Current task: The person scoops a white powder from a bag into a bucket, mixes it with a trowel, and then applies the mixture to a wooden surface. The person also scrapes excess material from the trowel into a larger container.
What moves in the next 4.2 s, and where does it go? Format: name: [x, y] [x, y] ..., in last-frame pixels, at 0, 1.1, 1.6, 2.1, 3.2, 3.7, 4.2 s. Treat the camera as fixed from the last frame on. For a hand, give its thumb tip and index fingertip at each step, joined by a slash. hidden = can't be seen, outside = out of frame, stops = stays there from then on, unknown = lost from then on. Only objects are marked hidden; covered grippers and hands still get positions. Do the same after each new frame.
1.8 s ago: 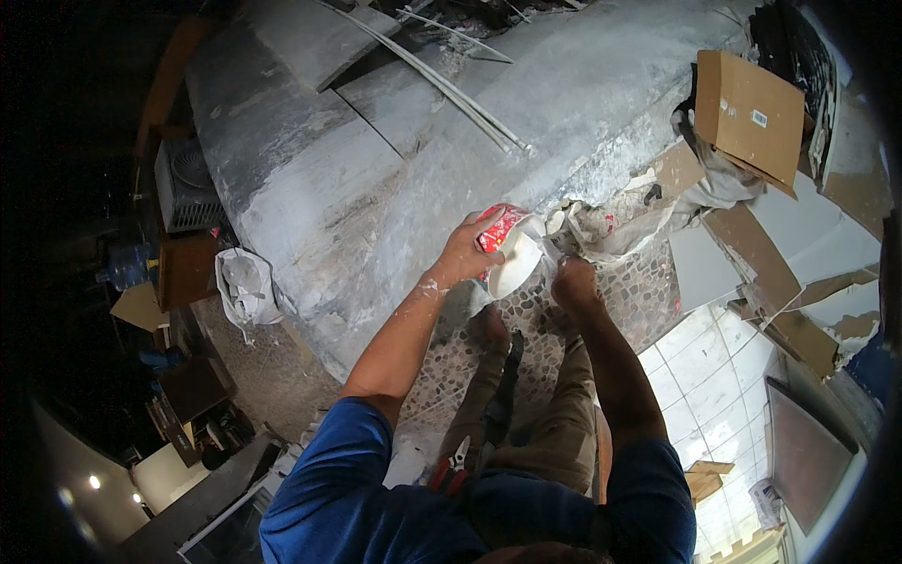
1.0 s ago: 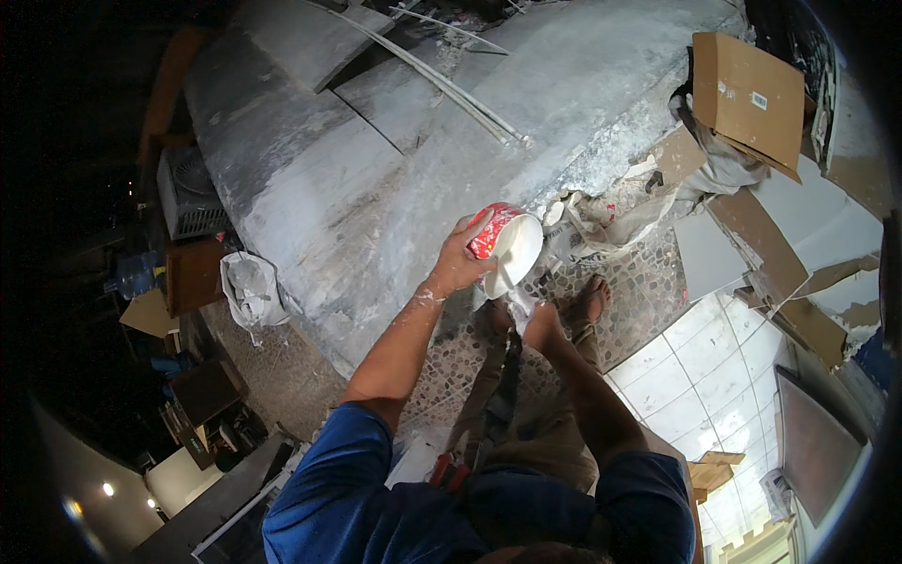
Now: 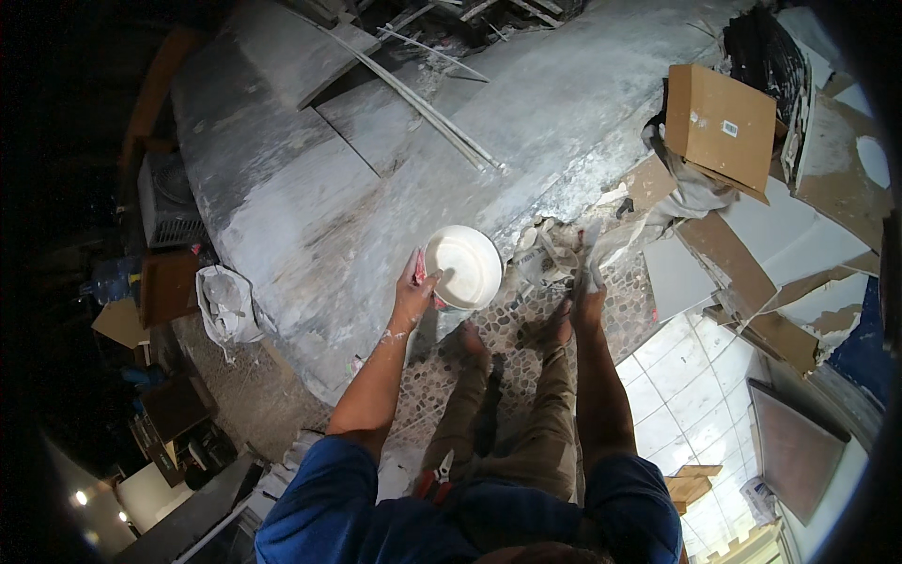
red and white plastic bucket: [459, 268] [446, 272] [450, 244] [442, 240] [431, 314] [424, 317] [424, 317]
metal putty knife: [586, 259] [597, 225] [595, 220] [529, 263] [536, 253] [526, 273] [546, 230]
left hand: [440, 274]/[418, 250] [430, 293]/[420, 265] [448, 277]/[417, 231] [438, 276]/[424, 245] [410, 326]/[415, 323] [417, 333]/[415, 330] [418, 358]/[416, 353]
right hand: [582, 271]/[578, 263] [586, 234]/[582, 232] [581, 248]/[576, 240] [546, 301]/[546, 277] [535, 281]/[540, 275] [543, 306]/[552, 304] [550, 248]/[562, 239]

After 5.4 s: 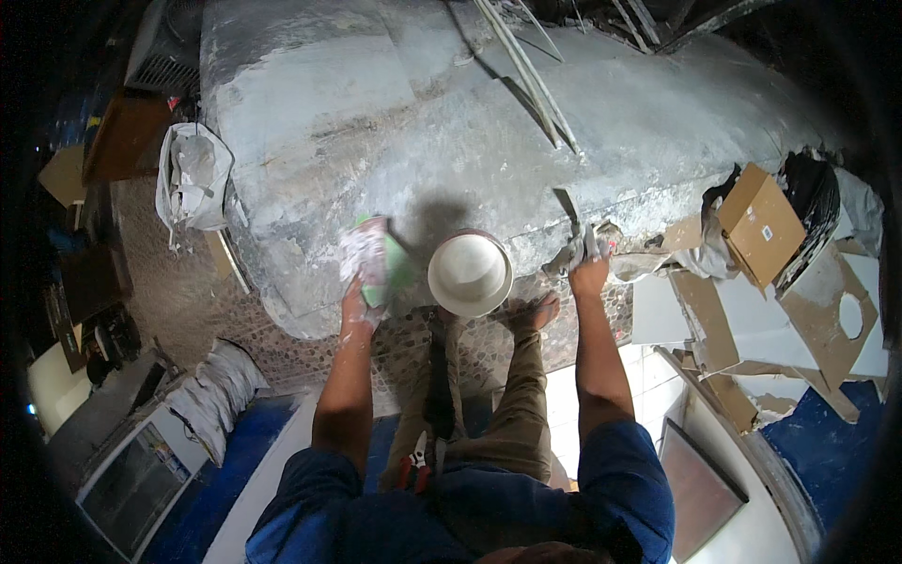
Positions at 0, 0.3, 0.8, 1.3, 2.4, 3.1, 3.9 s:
metal putty knife: [582, 223] [585, 271] [603, 223] [601, 216] [568, 267] [522, 232] [530, 320]
green flat scraper sheet: [386, 268] [447, 256] [465, 254] [462, 260] [431, 260] [417, 267] [525, 274]
plaster-stained pink scraper sheet: [364, 252] [430, 231] [454, 227] [447, 232] [409, 234] [389, 251] [488, 253]
left hand: [357, 269]/[367, 264] [423, 252]/[422, 243] [443, 242]/[441, 239] [438, 252]/[438, 245] [407, 255]/[407, 248] [383, 264]/[381, 264] [488, 278]/[493, 259]
right hand: [579, 247]/[586, 231] [589, 306]/[592, 286] [601, 247]/[604, 240] [599, 239]/[611, 228] [557, 283]/[554, 275] [527, 271]/[535, 265] [524, 308]/[545, 280]

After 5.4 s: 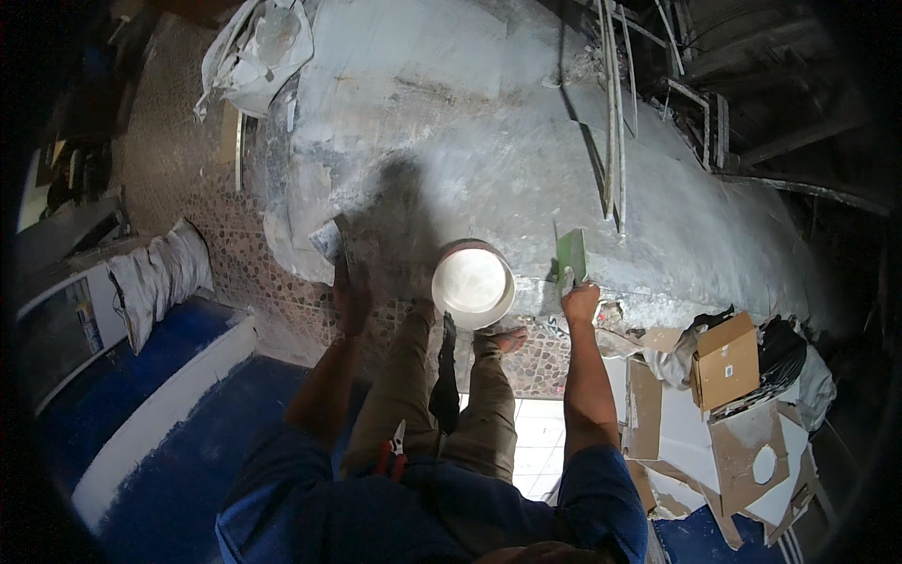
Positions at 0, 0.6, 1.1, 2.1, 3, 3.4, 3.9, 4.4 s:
red and white plastic bucket: [472, 283] [472, 283] [472, 283] [469, 284] [612, 370] [660, 466] [677, 476] [624, 493]
metal putty knife: [330, 248] [319, 253] [336, 244] [452, 204] [601, 279] [680, 407] hidden hidden
green flat scraper sheet: [571, 257] [559, 212] [581, 326] [517, 320] [618, 391] [658, 497] [592, 552] [545, 558]
plaster-stained pink scraper sheet: [364, 254] [351, 259] [372, 257] [465, 217] [604, 292] hidden hidden hidden
left hand: [361, 264]/[346, 248] [352, 269]/[342, 256] [361, 264]/[350, 251] [454, 229]/[462, 216] [576, 325]/[583, 307] [651, 429]/[649, 416] [681, 437]/[676, 435] [646, 458]/[638, 452]
right hand: [568, 290]/[569, 296] [563, 236]/[563, 240] [560, 345]/[564, 352] [512, 338]/[514, 325] [599, 422]/[606, 399] [640, 511]/[649, 495] [590, 552]/[589, 548] [540, 557]/[540, 556]

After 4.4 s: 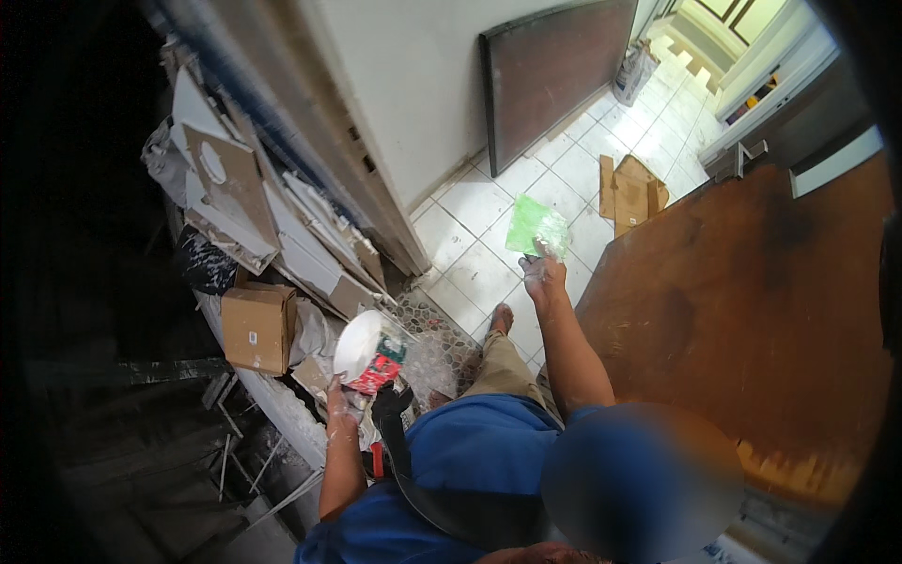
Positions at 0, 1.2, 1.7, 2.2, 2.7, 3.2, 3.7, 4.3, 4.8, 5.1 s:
red and white plastic bucket: [371, 354] [545, 184] [586, 218] [595, 218] [574, 210] [580, 197] [578, 201] [573, 185] stops
green flat scraper sheet: [538, 228] [766, 392] outside hidden hidden hidden hidden hidden hidden outside
left hand: [340, 370]/[350, 363] [527, 162]/[532, 174] [574, 183]/[575, 197] [585, 186]/[584, 198] [563, 177]/[564, 191] [566, 167]/[569, 179] stops
right hand: [542, 242]/[543, 235] [739, 375]/[746, 380] outside unknown

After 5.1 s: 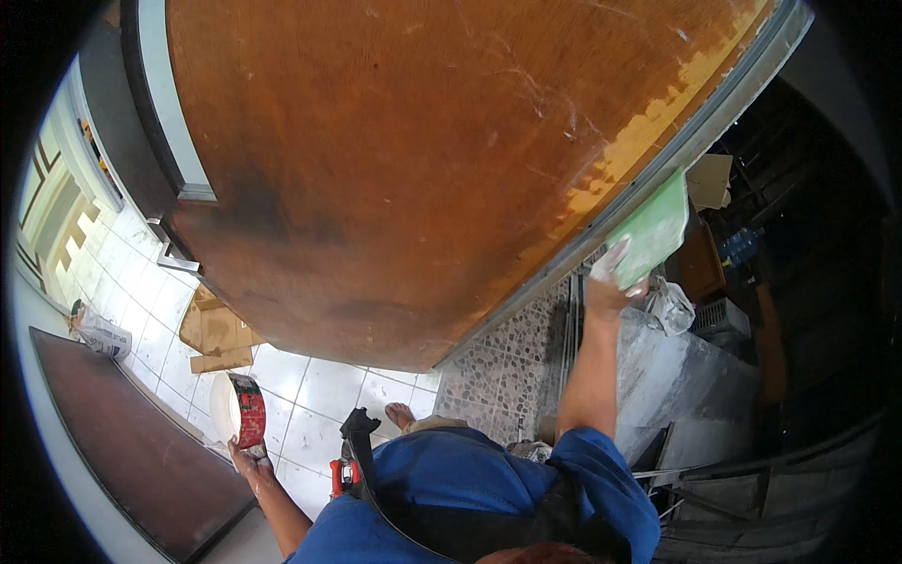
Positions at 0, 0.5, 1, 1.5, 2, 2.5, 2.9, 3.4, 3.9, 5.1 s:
red and white plastic bucket: [238, 410] [236, 408] [240, 405] [245, 404] [235, 398] [231, 400] [242, 392] [224, 410] [225, 417] [230, 400]
green flat scraper sheet: [650, 230] [639, 232] [638, 233] [677, 203] [681, 194] [734, 155] [816, 74] [754, 94] [651, 224] [710, 130]
right hand: [639, 226]/[652, 217] [628, 229]/[645, 220] [630, 226]/[648, 217] [651, 202]/[669, 196] [663, 197]/[684, 189] [701, 156]/[721, 154] [774, 86]/[778, 93] [714, 113]/[719, 116] [621, 237]/[631, 230] [692, 138]/[695, 137]

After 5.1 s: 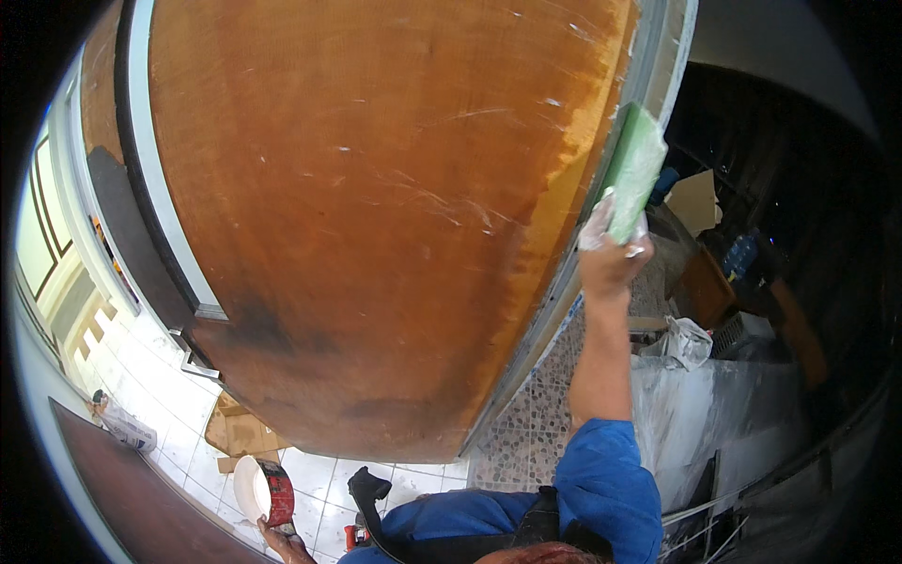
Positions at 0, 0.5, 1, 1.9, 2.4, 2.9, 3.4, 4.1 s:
red and white plastic bucket: [264, 492] [268, 483] [259, 481] [266, 509] [246, 516] [210, 494] [170, 481] [121, 434]
metal putty knife: hidden hidden hidden [249, 545] [243, 559] [205, 542] [170, 527] [100, 448]
green flat scraper sheet: [633, 171] [650, 231] [681, 99] [698, 150] [307, 362] [219, 393] [226, 446] [136, 389]
plaster-stained pink scraper sheet: hidden hidden hidden hidden [233, 552] [198, 530] [162, 514] [111, 441]
left hand: [256, 514]/[261, 504] [260, 508]/[264, 500] [251, 505]/[257, 497] [263, 537]/[268, 527] [251, 545]/[249, 538] [213, 523]/[210, 520] [175, 503]/[173, 504] [124, 451]/[106, 440]
right hand: [618, 187]/[621, 184] [622, 259]/[628, 246] [652, 140]/[659, 140] [660, 184]/[676, 189] [333, 359]/[316, 352] [234, 411]/[237, 408] [239, 438]/[228, 433] [138, 392]/[142, 391]

